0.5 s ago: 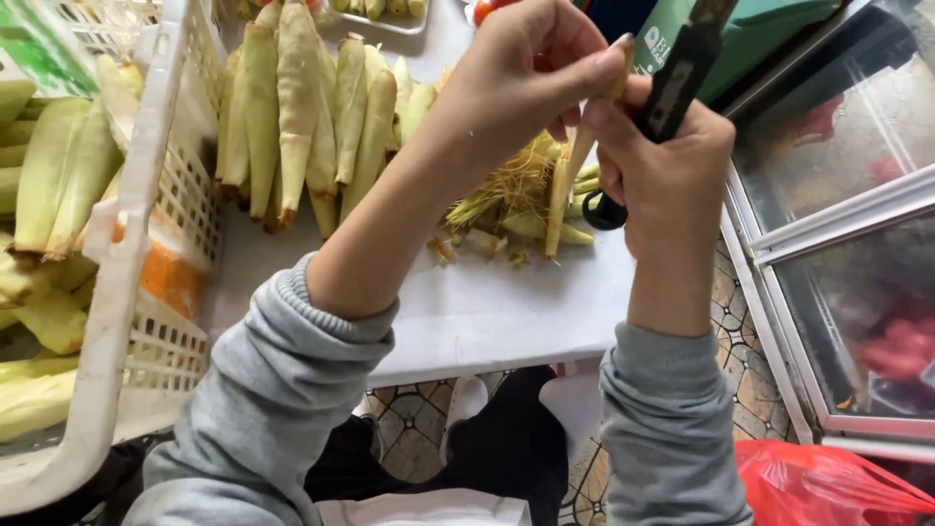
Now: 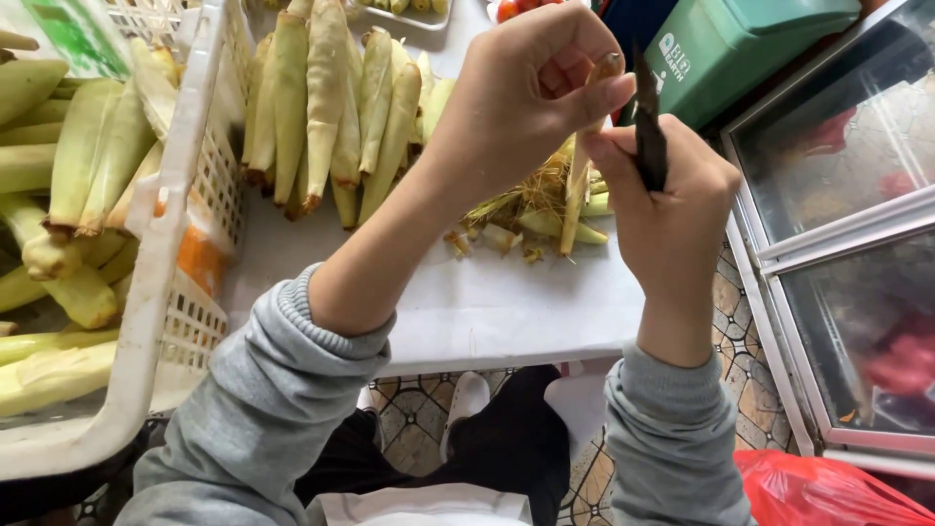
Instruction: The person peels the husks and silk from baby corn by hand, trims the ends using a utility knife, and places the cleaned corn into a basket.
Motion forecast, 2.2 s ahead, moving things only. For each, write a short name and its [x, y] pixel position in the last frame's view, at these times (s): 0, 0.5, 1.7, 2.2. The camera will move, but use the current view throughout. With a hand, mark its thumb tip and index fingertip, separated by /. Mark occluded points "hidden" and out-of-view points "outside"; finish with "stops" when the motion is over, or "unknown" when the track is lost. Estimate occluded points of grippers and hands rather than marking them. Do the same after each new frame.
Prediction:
baby corn in pale husk: [590, 124] [563, 62] [585, 67] [554, 81]
black utility knife: [649, 134] [623, 164] [646, 165] [640, 157]
left hand: [636, 84]/[604, 91] [579, 12]/[567, 27] [551, 20]/[549, 22] [519, 58]/[508, 47]
right hand: [591, 136]/[600, 155] [567, 180]/[576, 173] [620, 125]/[602, 133] [604, 118]/[602, 127]

